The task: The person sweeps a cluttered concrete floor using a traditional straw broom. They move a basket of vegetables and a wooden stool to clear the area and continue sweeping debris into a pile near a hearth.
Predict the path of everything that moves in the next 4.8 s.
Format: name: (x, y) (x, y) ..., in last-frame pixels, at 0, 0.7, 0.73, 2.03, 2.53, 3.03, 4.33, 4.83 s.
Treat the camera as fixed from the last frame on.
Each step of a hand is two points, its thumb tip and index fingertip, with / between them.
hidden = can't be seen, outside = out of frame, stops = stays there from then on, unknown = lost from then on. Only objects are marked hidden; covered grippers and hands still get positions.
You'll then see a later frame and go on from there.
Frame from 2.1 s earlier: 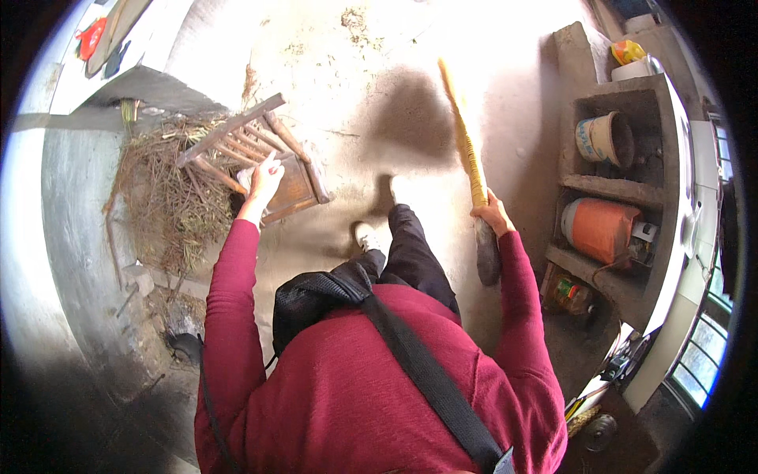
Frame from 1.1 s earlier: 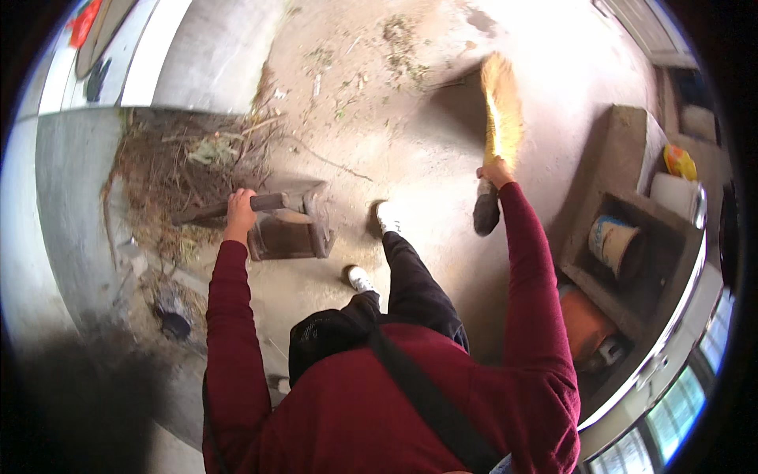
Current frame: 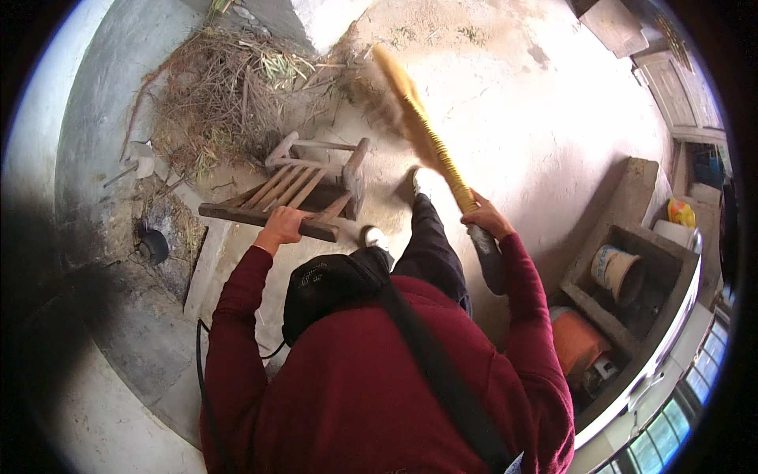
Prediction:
straw broom: (441, 152) (352, 215) (352, 217) (330, 288) (282, 295) (330, 288) (495, 141) (508, 97)
small wooden chair: (306, 190) (303, 285) (303, 288) (288, 335) (300, 339) (303, 342) hidden hidden
left hand: (297, 230)/(309, 217) (282, 317)/(279, 322) (283, 320)/(280, 326) (261, 362)/(253, 359) (286, 383)/(281, 388) (300, 383)/(294, 394) (346, 197)/(344, 190) (370, 110)/(368, 108)
right hand: (465, 221)/(469, 192) (367, 251)/(366, 235) (372, 256)/(371, 237) (356, 321)/(355, 311) (307, 315)/(307, 313) (361, 329)/(363, 317) (513, 198)/(509, 187) (508, 132)/(509, 123)

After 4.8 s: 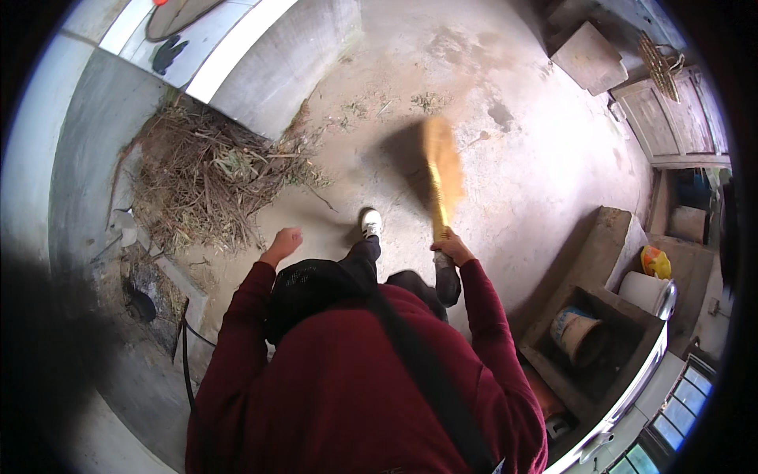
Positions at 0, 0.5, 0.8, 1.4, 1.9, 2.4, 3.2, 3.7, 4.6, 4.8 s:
straw broom: (441, 201) (498, 119) (500, 105) (507, 98) (419, 107) (439, 113) (426, 70) (438, 43) (406, 58) (381, 87)
left hand: (300, 238)/(300, 233) (327, 190)/(323, 192) (355, 207)/(351, 199) (387, 184)/(382, 177) (359, 244)/(351, 235) (351, 237)/(348, 231) (379, 211)/(369, 205) (380, 191)/(373, 186) (400, 233)/(391, 229) (399, 248)/(398, 249)
right hand: (436, 244)/(441, 229) (511, 159)/(510, 146) (502, 137)/(501, 133) (528, 138)/(525, 123) (463, 137)/(445, 127) (481, 147)/(467, 135) (455, 96)/(452, 94) (479, 70)/(467, 55) (448, 78)/(429, 64) (424, 100)/(405, 87)

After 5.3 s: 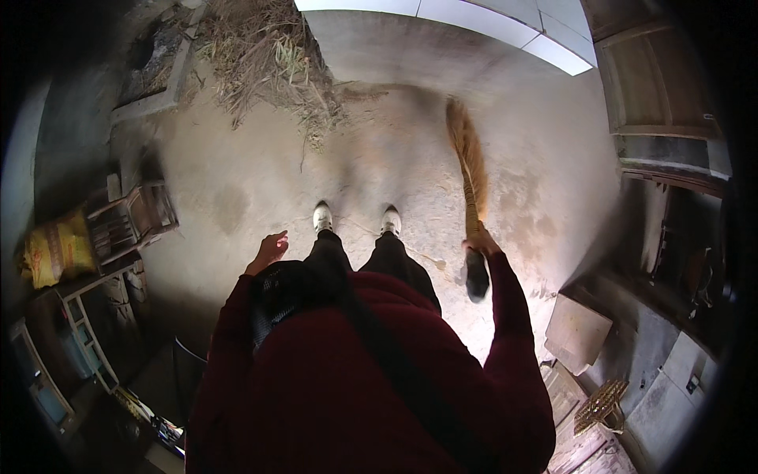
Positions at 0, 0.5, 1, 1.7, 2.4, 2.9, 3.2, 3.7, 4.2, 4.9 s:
straw broom: (471, 196) (406, 179) (342, 177) (317, 198) (343, 165) (308, 186) (266, 174) (184, 136) (134, 169) (107, 162)
left hand: (284, 243)/(285, 234) (284, 264)/(285, 254) (247, 263)/(247, 252) (240, 263)/(242, 252) (254, 294)/(251, 284) (262, 284)/(260, 274) (254, 271)/(251, 260) (190, 232)/(185, 226) (155, 167)/(169, 152) (108, 155)/(120, 139)
right hand: (460, 246)/(474, 220) (431, 239)/(428, 211) (349, 218)/(352, 203) (330, 254)/(336, 235) (378, 207)/(375, 184) (364, 255)/(359, 213) (328, 240)/(319, 197) (223, 202)/(220, 168) (161, 208)/(163, 190) (116, 155)/(117, 163)

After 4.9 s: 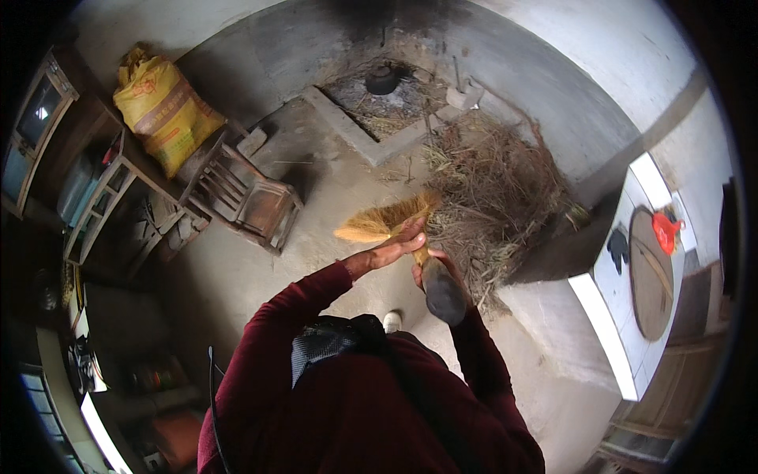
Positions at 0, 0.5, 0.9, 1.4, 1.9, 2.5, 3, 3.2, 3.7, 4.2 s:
straw broom: (412, 237) (326, 121) (278, 61) (278, 46) (305, 49) (294, 41) (297, 49) (296, 51) (299, 42) (299, 42)
left hand: (423, 237)/(420, 217) (342, 123)/(333, 107) (279, 58)/(275, 50) (268, 43)/(262, 39) (276, 39)/(272, 36) (289, 39)/(281, 39) (292, 43)/(283, 41) (288, 46)/(279, 43) (294, 39)/(287, 38) (294, 40)/(287, 40)
right hand: (438, 258)/(425, 260) (348, 125)/(330, 127) (363, 125)/(357, 129) (370, 87)/(368, 89) (381, 77)/(380, 78) (378, 67)/(382, 70) (383, 73)/(386, 72) (384, 71)/(388, 69) (387, 59)/(389, 58) (391, 54)/(393, 55)

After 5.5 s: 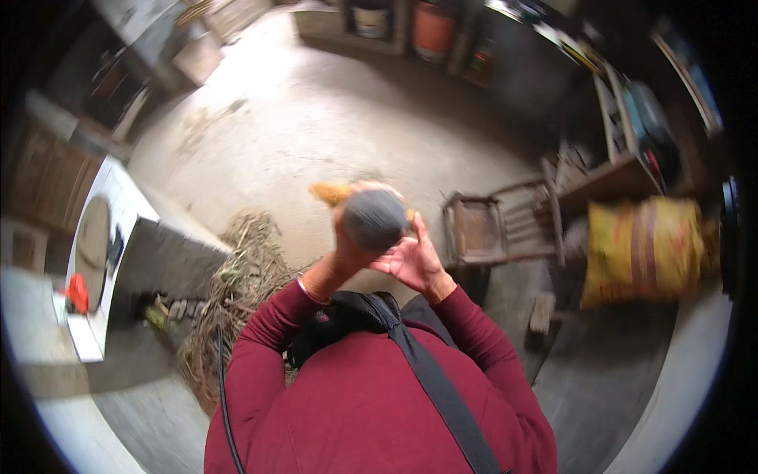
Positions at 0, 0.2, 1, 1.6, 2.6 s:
straw broom: (361, 211) (321, 157) (264, 98) (225, 76) (162, 100)
left hand: (405, 225)/(394, 200) (378, 218)/(371, 166) (251, 141)/(275, 133) (203, 107)/(222, 107) (130, 143)/(137, 146)
right hand: (417, 219)/(377, 230) (362, 165)/(345, 173) (324, 96)/(305, 93) (264, 64)/(252, 66) (186, 81)/(187, 80)

